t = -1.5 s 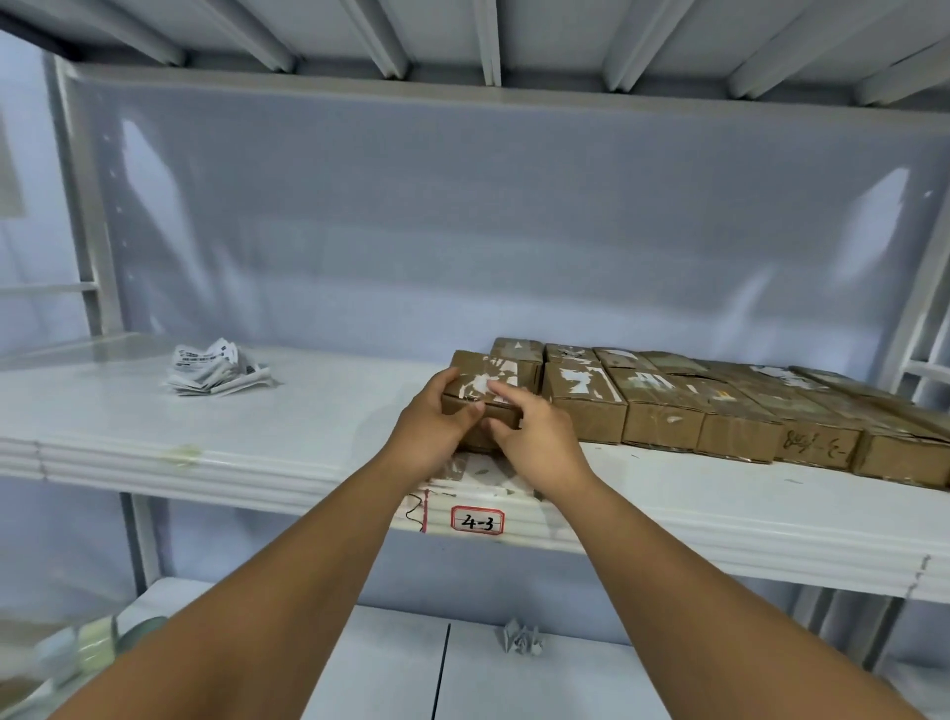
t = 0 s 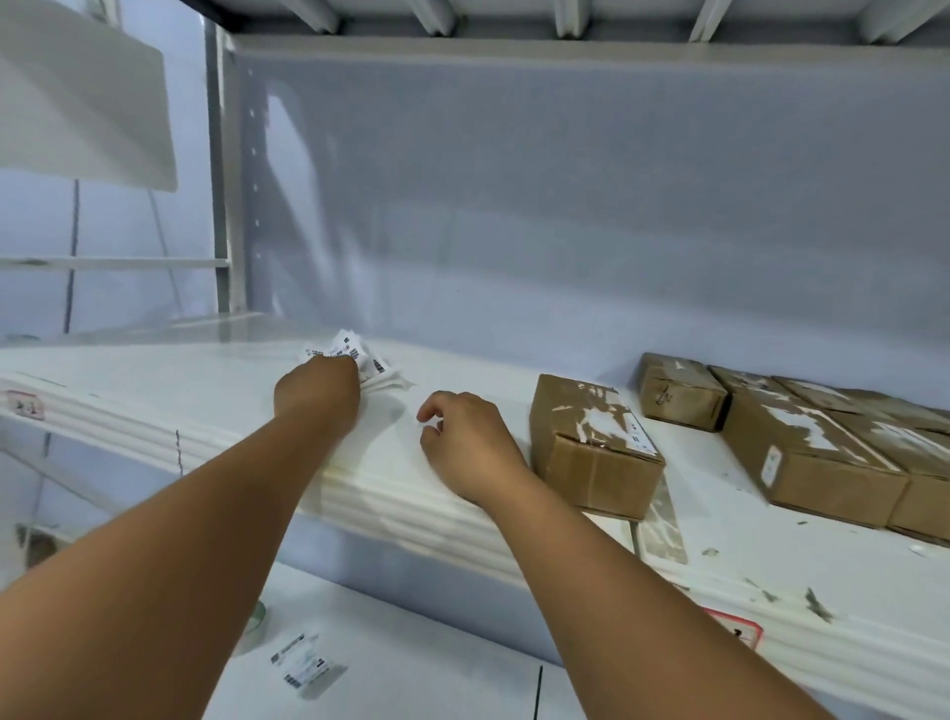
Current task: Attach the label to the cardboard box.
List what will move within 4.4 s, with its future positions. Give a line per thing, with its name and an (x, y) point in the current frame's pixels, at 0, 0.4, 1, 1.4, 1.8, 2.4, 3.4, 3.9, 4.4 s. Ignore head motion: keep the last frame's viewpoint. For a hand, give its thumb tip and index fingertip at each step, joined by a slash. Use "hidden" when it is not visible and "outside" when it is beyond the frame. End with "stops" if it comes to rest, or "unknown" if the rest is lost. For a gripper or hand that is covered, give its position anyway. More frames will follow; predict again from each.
white barcode shipping label: hidden (366, 357) (489, 291) (626, 354) (722, 356) (893, 371) (723, 320) (709, 337) (728, 318)
left hand: (338, 385)/(344, 375) (366, 380)/(350, 391) (500, 376)/(506, 350) (557, 272)/(547, 243) (685, 316)/(702, 309) (760, 342)/(781, 350) (713, 333)/(750, 356) (685, 352)/(699, 377) (675, 351)/(681, 378)
right hand: (433, 422)/(418, 412) (429, 418)/(415, 423) (509, 333)/(485, 346) (681, 367)/(650, 381) (765, 379)/(753, 330) (751, 342)/(741, 277) (760, 350)/(720, 323) (711, 367)/(678, 356) (694, 374)/(673, 350)

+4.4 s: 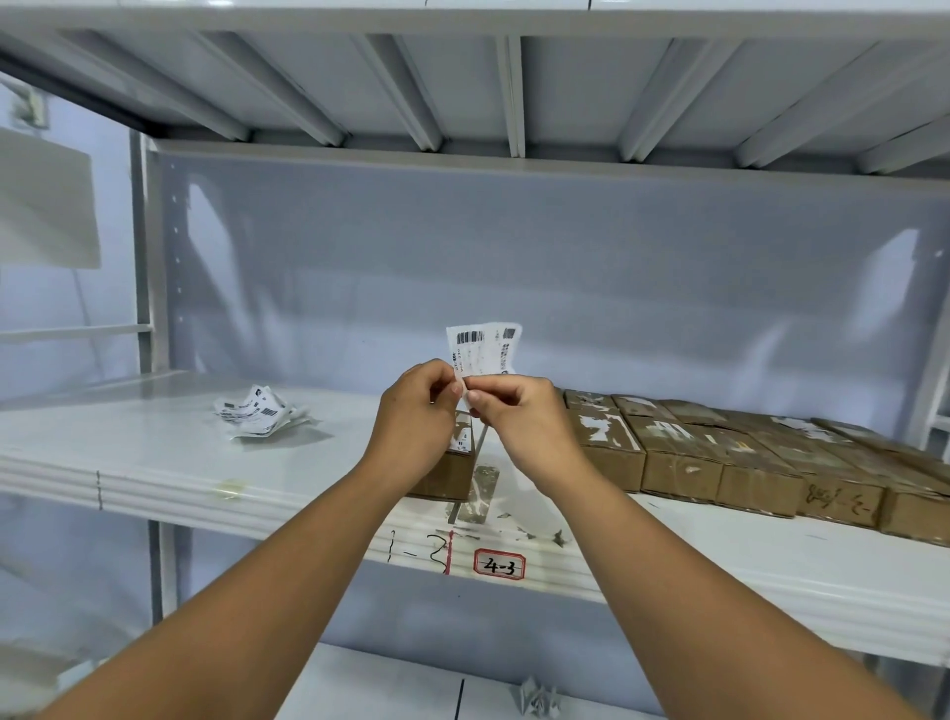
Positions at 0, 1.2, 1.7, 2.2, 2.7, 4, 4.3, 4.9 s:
white barcode shipping label: (482, 356) (466, 372) (452, 383) (461, 406) (455, 400) (454, 396) (458, 396) (465, 400)
left hand: (453, 379)/(456, 396) (452, 378)/(462, 400) (445, 393)/(454, 408) (439, 400)/(434, 415) (452, 399)/(453, 424) (442, 396)/(432, 404) (452, 382)/(454, 377) (452, 392)/(460, 398)
right hand: (465, 393)/(455, 379) (461, 385)/(475, 375) (464, 387)/(489, 370) (486, 382)/(510, 374) (442, 382)/(451, 397) (464, 379)/(461, 390) (459, 358)/(449, 384) (476, 373)/(470, 394)

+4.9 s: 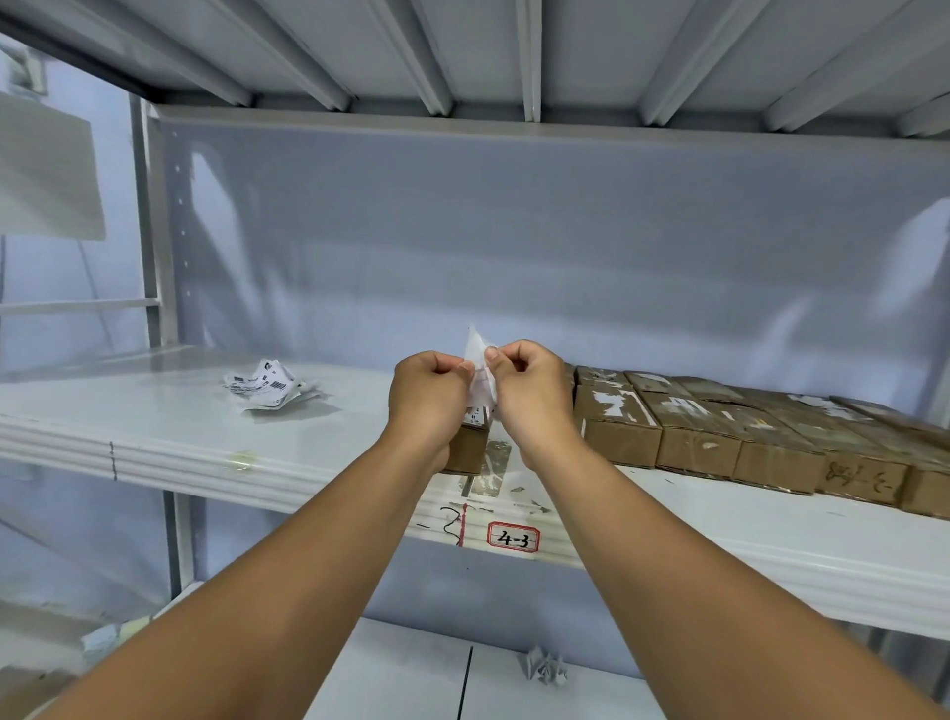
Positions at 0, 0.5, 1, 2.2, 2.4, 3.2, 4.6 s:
white barcode shipping label: (479, 373) (472, 381) (470, 380) (490, 368) (490, 356) (502, 366) (531, 380)
translucent label backing sheet: hidden hidden hidden hidden (469, 351) (474, 362) (446, 383)
left hand: (466, 364)/(474, 370) (459, 342)/(468, 355) (460, 369)/(466, 362) (470, 354)/(478, 352) (457, 355)/(464, 357) (447, 341)/(454, 348) (386, 366)/(396, 374)
right hand: (491, 345)/(485, 366) (483, 344)/(472, 359) (493, 351)/(477, 360) (506, 326)/(496, 349) (515, 324)/(508, 346) (522, 326)/(515, 347) (568, 348)/(564, 374)

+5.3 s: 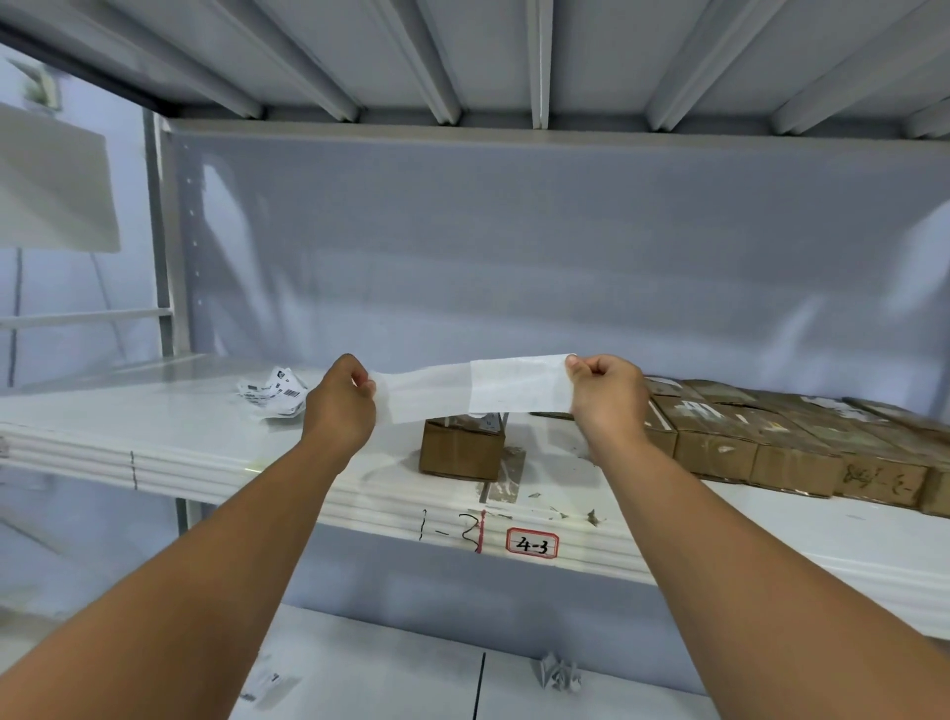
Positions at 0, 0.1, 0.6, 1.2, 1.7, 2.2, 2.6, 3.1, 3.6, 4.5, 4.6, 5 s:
white barcode shipping label: (521, 384) (514, 387) (562, 382) (512, 350) (522, 355) (484, 294) (473, 339) (471, 376) (473, 393) stops
translucent label backing sheet: (422, 392) (414, 395) (328, 403) hidden hidden hidden hidden hidden hidden (364, 431) stops
left hand: (357, 377)/(367, 385) (350, 386)/(358, 393) (273, 434)/(266, 413) (409, 361)/(396, 334) (473, 370)/(500, 339) (431, 283)/(462, 261) (449, 346)/(424, 310) (438, 382)/(424, 365) (442, 376)/(435, 347) (444, 408)/(442, 358) (442, 411)/(446, 363) (443, 412)/(455, 394)
right hand: (574, 355)/(570, 381) (571, 356)/(568, 383) (621, 367)/(612, 382) (580, 371)/(569, 344) (546, 351)/(540, 324) (601, 253)/(526, 293) (488, 351)/(511, 321) (477, 393)/(467, 383) (469, 406)/(465, 390) (471, 411)/(466, 387) stops

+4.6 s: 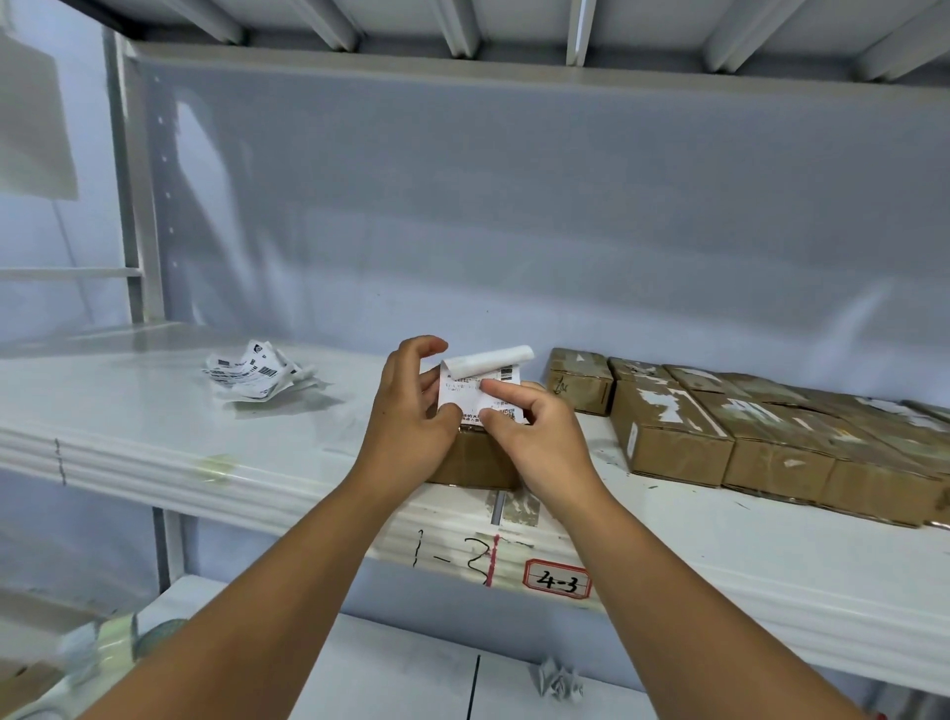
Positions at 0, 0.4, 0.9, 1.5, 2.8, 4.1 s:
small cardboard box with torn white label residue: (477, 451) (477, 451) (477, 451) (477, 451) (475, 434) (477, 402)
left hand: (446, 403)/(454, 344) (447, 404)/(464, 383) (442, 400)/(464, 400) (458, 407)/(483, 408) (452, 402)/(474, 398) (459, 406)/(456, 365)

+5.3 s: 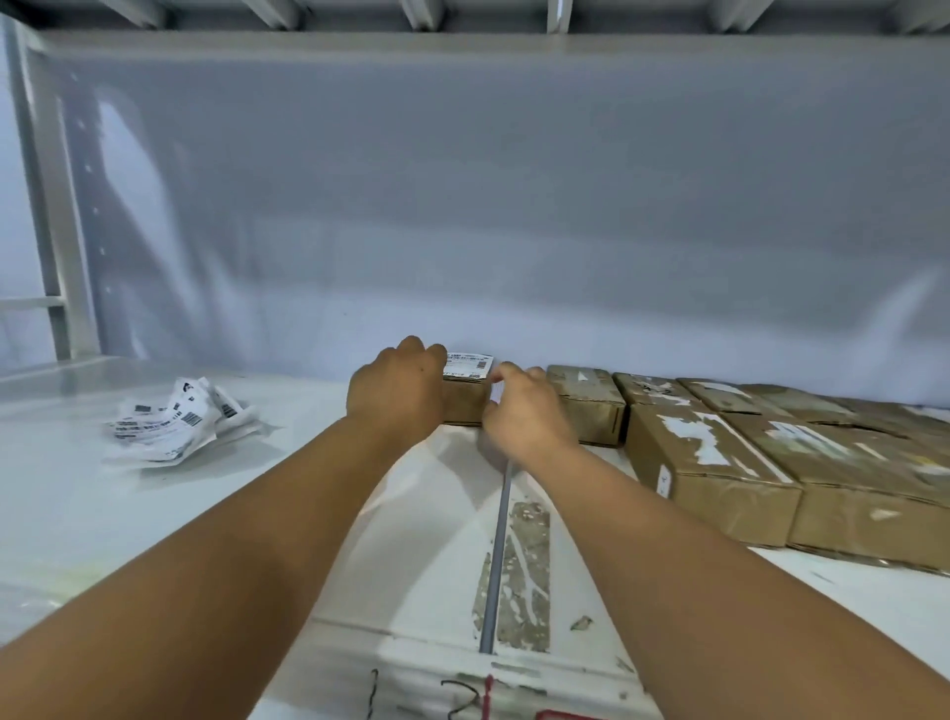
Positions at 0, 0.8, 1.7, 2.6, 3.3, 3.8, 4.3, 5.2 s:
taped cardboard box with black scribble: (586, 404) (578, 392) (501, 470) (461, 502) stops
white barcode shipping label: hidden hidden hidden hidden (129, 417) (116, 397) (179, 356) (443, 261)
left hand: (430, 382)/(435, 360) (454, 422)/(473, 404) (448, 424)/(480, 462) (154, 478)/(161, 424) (154, 459)/(151, 483) (56, 420)/(80, 428) (187, 458)/(200, 428) (444, 427)/(447, 387)
right hand: (497, 401)/(489, 375) (528, 414)/(557, 382) (455, 499)/(500, 422) (195, 529)/(174, 500) (234, 464)/(198, 470) (179, 494)/(184, 495) (271, 380)/(217, 401) (524, 378)/(488, 347)

